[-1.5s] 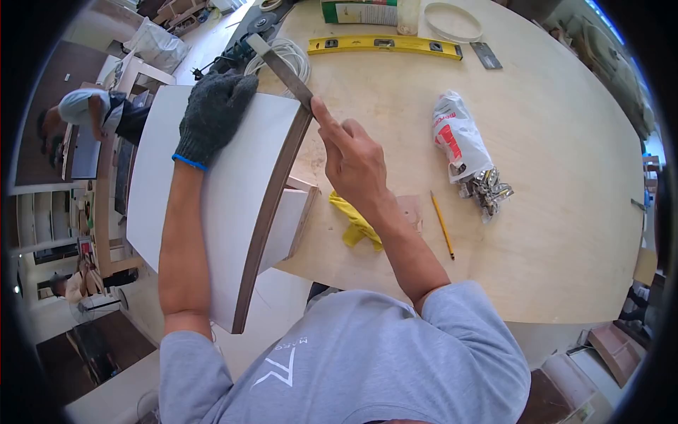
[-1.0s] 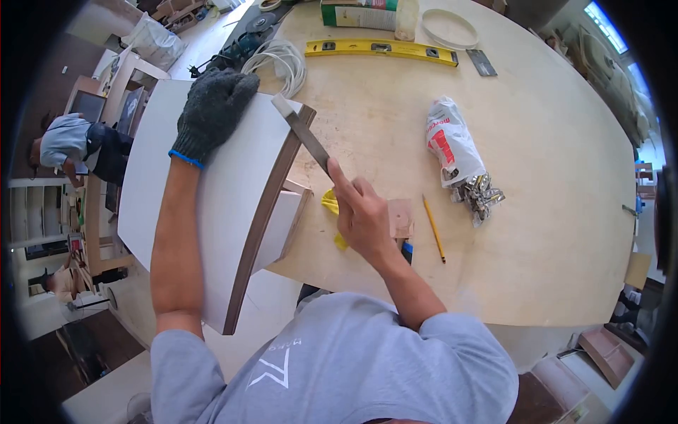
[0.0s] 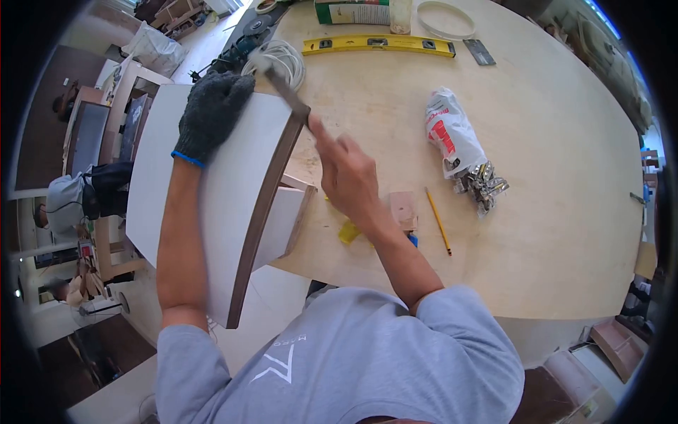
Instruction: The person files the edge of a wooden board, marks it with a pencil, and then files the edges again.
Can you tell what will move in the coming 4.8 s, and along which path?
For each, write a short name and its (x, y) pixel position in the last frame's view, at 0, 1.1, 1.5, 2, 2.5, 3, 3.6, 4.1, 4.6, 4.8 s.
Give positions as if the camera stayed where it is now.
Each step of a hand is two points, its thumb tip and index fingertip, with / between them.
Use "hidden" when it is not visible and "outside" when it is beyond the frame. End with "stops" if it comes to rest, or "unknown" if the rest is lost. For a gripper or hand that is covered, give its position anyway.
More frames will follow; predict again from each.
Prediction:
flat metal file with white handle: (300, 109) (350, 215) (356, 219) stops
yellow pencil: (439, 220) (439, 220) (439, 220) (439, 220) (439, 220) (452, 215) (377, 137) (340, 137) (342, 131) (341, 131)
white board with brown edges: (218, 196) (209, 188) (180, 167) (188, 156) (203, 172) (209, 190) (201, 187) stops
left hand: (248, 82)/(246, 88) (251, 82)/(254, 69) (229, 68)/(236, 57) (235, 62)/(244, 51) (229, 66)/(241, 52) (240, 72)/(240, 65) (230, 85)/(235, 70) (221, 91)/(237, 71) stops
right hand: (321, 153)/(311, 117) (364, 232)/(367, 218) (399, 341)/(399, 340) (366, 359)/(364, 355) (388, 348)/(389, 348) (446, 216)/(450, 212) (389, 139)/(372, 126) (331, 116)/(325, 105) (325, 112)/(320, 101) (324, 110)/(318, 101)

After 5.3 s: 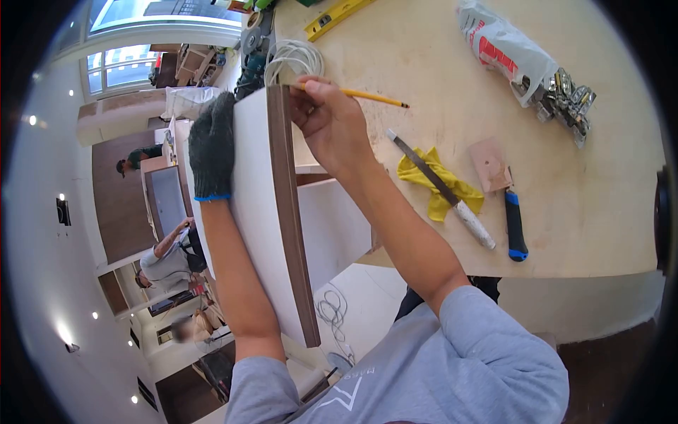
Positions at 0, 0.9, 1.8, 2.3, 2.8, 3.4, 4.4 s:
yellow pencil: (349, 92) (345, 97) (346, 99) (347, 105) (345, 85) (338, 81) (344, 109)
white board with brown edges: (252, 212) (243, 152) (240, 140) (245, 147) (247, 202) (247, 210) (251, 209)
left hand: (226, 119)/(226, 96) (232, 101)/(238, 109) (230, 113)/(237, 123) (235, 114)/(237, 119) (230, 110)/(233, 105) (221, 113)/(221, 90) (219, 98)/(222, 96)
right hand: (315, 85)/(304, 78) (319, 95)/(306, 91) (313, 102)/(302, 87) (313, 102)/(306, 101) (307, 83)/(299, 80) (295, 71)/(286, 72) (298, 103)/(291, 102)

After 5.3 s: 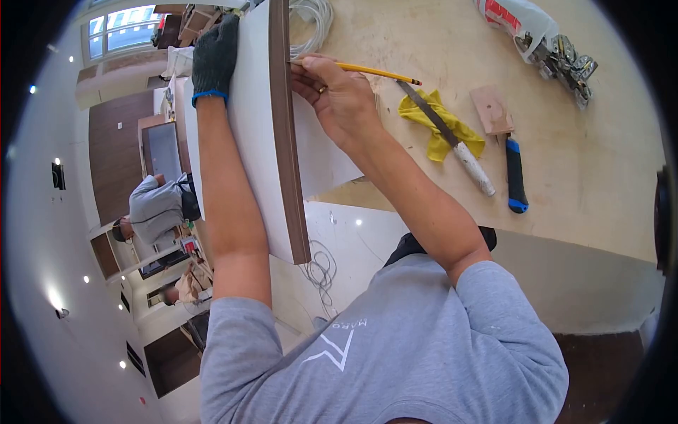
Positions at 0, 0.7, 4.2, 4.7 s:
yellow pencil: (357, 68) (359, 114) (372, 264) (377, 77)
right hand: (309, 60)/(305, 57) (313, 109)/(306, 103) (344, 259)/(336, 252) (330, 66)/(319, 63)

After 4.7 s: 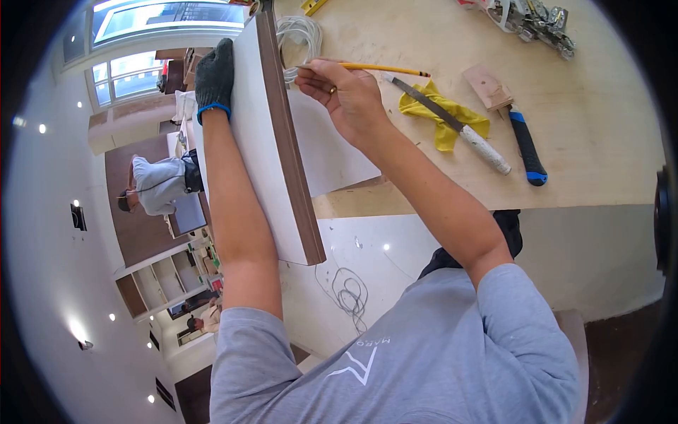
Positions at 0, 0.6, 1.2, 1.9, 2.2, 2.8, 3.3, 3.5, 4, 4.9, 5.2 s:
yellow pencil: (363, 67) (357, 65) (355, 67) (359, 91) (363, 111) (373, 153) (382, 196) (387, 208) (390, 231) (360, 9) (339, 9)
white board with brown edges: (252, 143) (247, 147) (248, 150) (249, 146) (248, 142) (249, 135) (250, 138) (252, 138) (251, 139) (237, 150) (236, 148)
left hand: (227, 43)/(228, 47) (227, 51)/(227, 44) (228, 50)/(229, 43) (225, 43)/(223, 53) (220, 45)/(221, 51) (222, 42)/(221, 51) (223, 46)/(224, 53) (223, 45)/(223, 51) (224, 45)/(224, 49) (226, 63)/(225, 56) (229, 70)/(224, 67)
right hand: (318, 64)/(308, 64) (304, 64)/(294, 67) (301, 67)/(293, 67) (305, 92)/(298, 90) (309, 113)/(301, 111) (320, 161)/(313, 156) (330, 206)/(323, 198) (335, 220)/(326, 211) (339, 245)/(332, 237) (314, 2)/(302, 8) (293, 5)/(284, 11)

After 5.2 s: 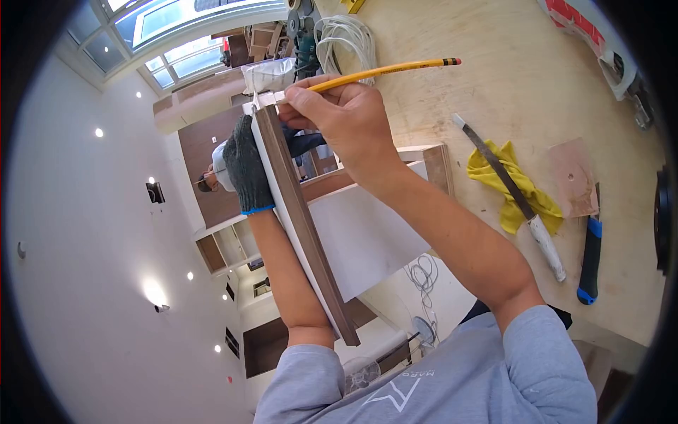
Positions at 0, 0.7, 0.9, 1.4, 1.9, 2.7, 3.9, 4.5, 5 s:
yellow pencil: (369, 73) (376, 72) (455, 118) (411, 306) (392, 344) (284, 363) stops
white board with brown edges: (290, 217) (293, 220) (291, 221) (279, 205) (321, 316) (215, 333) (234, 334) (240, 329) (242, 331)
left hand: (265, 129)/(259, 123) (261, 128)/(259, 122) (256, 132)/(256, 123) (251, 113)/(250, 106) (318, 304)/(296, 269) (249, 331)/(230, 326) (257, 332)/(241, 332) (259, 325)/(245, 326) (260, 327)/(246, 326)
right hand: (295, 92)/(288, 96) (309, 89)/(302, 89) (376, 114)/(365, 111) (378, 279)/(367, 271) (372, 335)/(369, 332) (245, 347)/(226, 340) (252, 343)/(238, 338) stops

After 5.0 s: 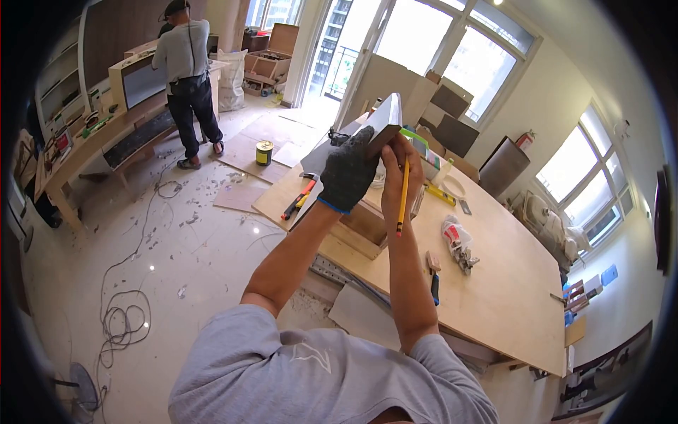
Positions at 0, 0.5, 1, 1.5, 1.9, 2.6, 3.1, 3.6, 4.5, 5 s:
flat metal file with white handle: (419, 261) (419, 261) (419, 261) (419, 261) (419, 261) (419, 261) (418, 259) (440, 248) (432, 198) (431, 194)
yellow pencil: (404, 193) (464, 230) (433, 274) (431, 255) (423, 297) hidden hidden hidden hidden hidden
white board with brown edges: (381, 127) (407, 170) (415, 195) (421, 197) (377, 197) (375, 206) (369, 198) (382, 193) (396, 196) (397, 199)
left hand: (372, 150)/(377, 132) (405, 196)/(422, 182) (390, 233)/(414, 227) (425, 193)/(428, 181) (411, 172)/(416, 170) (411, 168)/(418, 167) (427, 167)/(413, 160) (429, 168)/(413, 167) (416, 170)/(417, 168) (417, 172)/(418, 169)
right hand: (389, 148)/(397, 134) (454, 192)/(445, 182) (431, 255)/(427, 251) (430, 268)/(430, 274) (430, 309)/(426, 313) (380, 360)/(379, 364) (419, 275)/(422, 271) (442, 257)/(443, 252) (435, 212)/(444, 198) (434, 213)/(442, 198)

